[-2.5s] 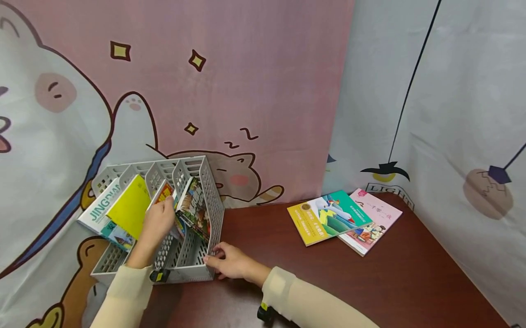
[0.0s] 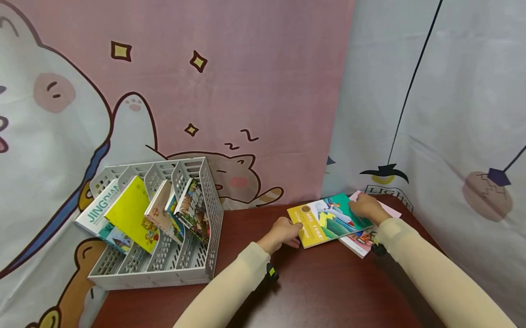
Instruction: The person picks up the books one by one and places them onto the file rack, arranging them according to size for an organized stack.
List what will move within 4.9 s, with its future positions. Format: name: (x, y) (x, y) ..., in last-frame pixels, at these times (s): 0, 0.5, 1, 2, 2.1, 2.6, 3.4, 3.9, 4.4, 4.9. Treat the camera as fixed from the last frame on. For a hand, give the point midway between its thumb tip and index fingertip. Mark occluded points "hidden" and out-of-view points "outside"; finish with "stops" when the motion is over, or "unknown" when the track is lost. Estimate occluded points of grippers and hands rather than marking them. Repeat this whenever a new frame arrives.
teal and yellow book: (329, 220) (330, 218) (325, 213) (281, 218) (279, 220) (283, 225) (287, 242) (286, 227) (285, 215) (286, 216)
left hand: (302, 228) (302, 230) (296, 224) (249, 212) (247, 213) (249, 211) (275, 230) (273, 220) (270, 217) (267, 213)
right hand: (360, 203) (358, 201) (352, 193) (311, 203) (310, 204) (310, 204) (308, 209) (314, 197) (300, 208) (299, 206)

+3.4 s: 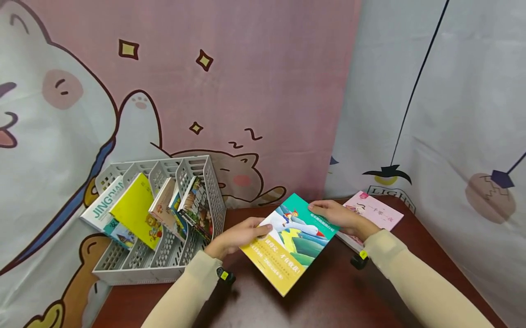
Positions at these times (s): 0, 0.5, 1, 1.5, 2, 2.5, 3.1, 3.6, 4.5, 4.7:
teal and yellow book: (289, 241) (288, 226) (288, 214) (289, 215) (285, 226) (275, 225) (238, 222) (189, 225) (146, 228) (132, 232)
left hand: (278, 229) (276, 219) (273, 216) (270, 212) (264, 197) (263, 199) (229, 202) (176, 206) (124, 211) (108, 216)
right hand: (311, 209) (317, 196) (303, 207) (302, 205) (297, 210) (291, 211) (273, 238) (242, 252) (212, 247) (212, 247)

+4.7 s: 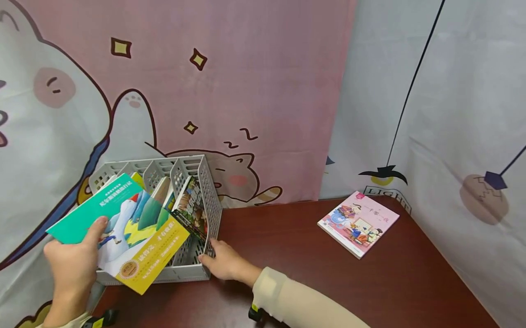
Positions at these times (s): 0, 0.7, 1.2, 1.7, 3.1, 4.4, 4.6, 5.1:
teal and yellow book: (125, 232) (93, 234) (111, 210) (123, 205) (141, 213) stops
left hand: (100, 216) (65, 223) (95, 197) (120, 195) (140, 199) (270, 231) (291, 233) (326, 235)
right hand: (207, 247) (206, 248) (206, 248) (206, 248) (207, 248) (277, 233) (303, 223) (357, 202)

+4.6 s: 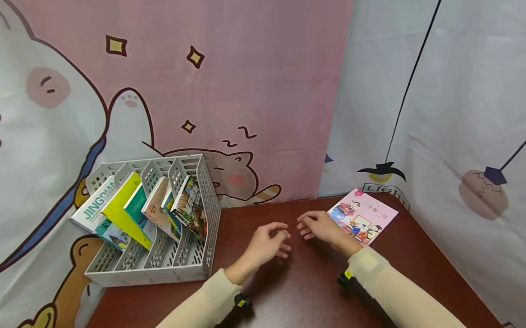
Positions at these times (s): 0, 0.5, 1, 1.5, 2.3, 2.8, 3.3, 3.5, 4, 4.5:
pink illustrated book: (359, 220) (359, 220) (355, 221) (350, 224) (346, 223) (334, 214) (304, 212) (291, 215) (278, 224) (281, 223)
left hand: (291, 231) (326, 233) (331, 239) (325, 230) (315, 225) (299, 217) (271, 212) (263, 213) (248, 216) (252, 217)
right hand: (303, 221) (356, 200) (382, 203) (380, 209) (377, 207) (364, 195) (337, 194) (324, 198) (307, 212) (310, 207)

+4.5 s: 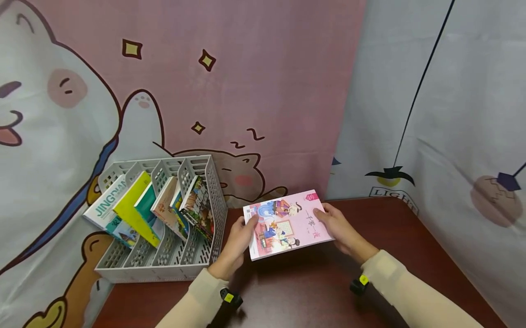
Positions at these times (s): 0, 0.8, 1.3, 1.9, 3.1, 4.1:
pink illustrated book: (288, 224) (293, 244) (291, 231) (281, 210) (274, 222) (243, 216)
left hand: (259, 218) (279, 234) (276, 227) (269, 216) (259, 194) (236, 191)
right hand: (316, 210) (310, 211) (317, 200) (298, 213) (295, 218) (276, 240)

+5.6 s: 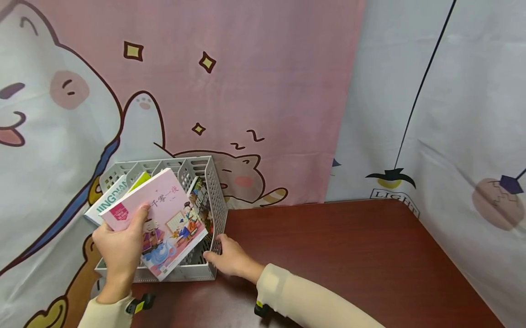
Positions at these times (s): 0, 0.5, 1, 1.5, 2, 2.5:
pink illustrated book: (158, 222) (114, 230) (85, 233) (76, 227) (99, 201) (112, 196)
left hand: (143, 204) (96, 211) (61, 215) (56, 208) (89, 190) (109, 195)

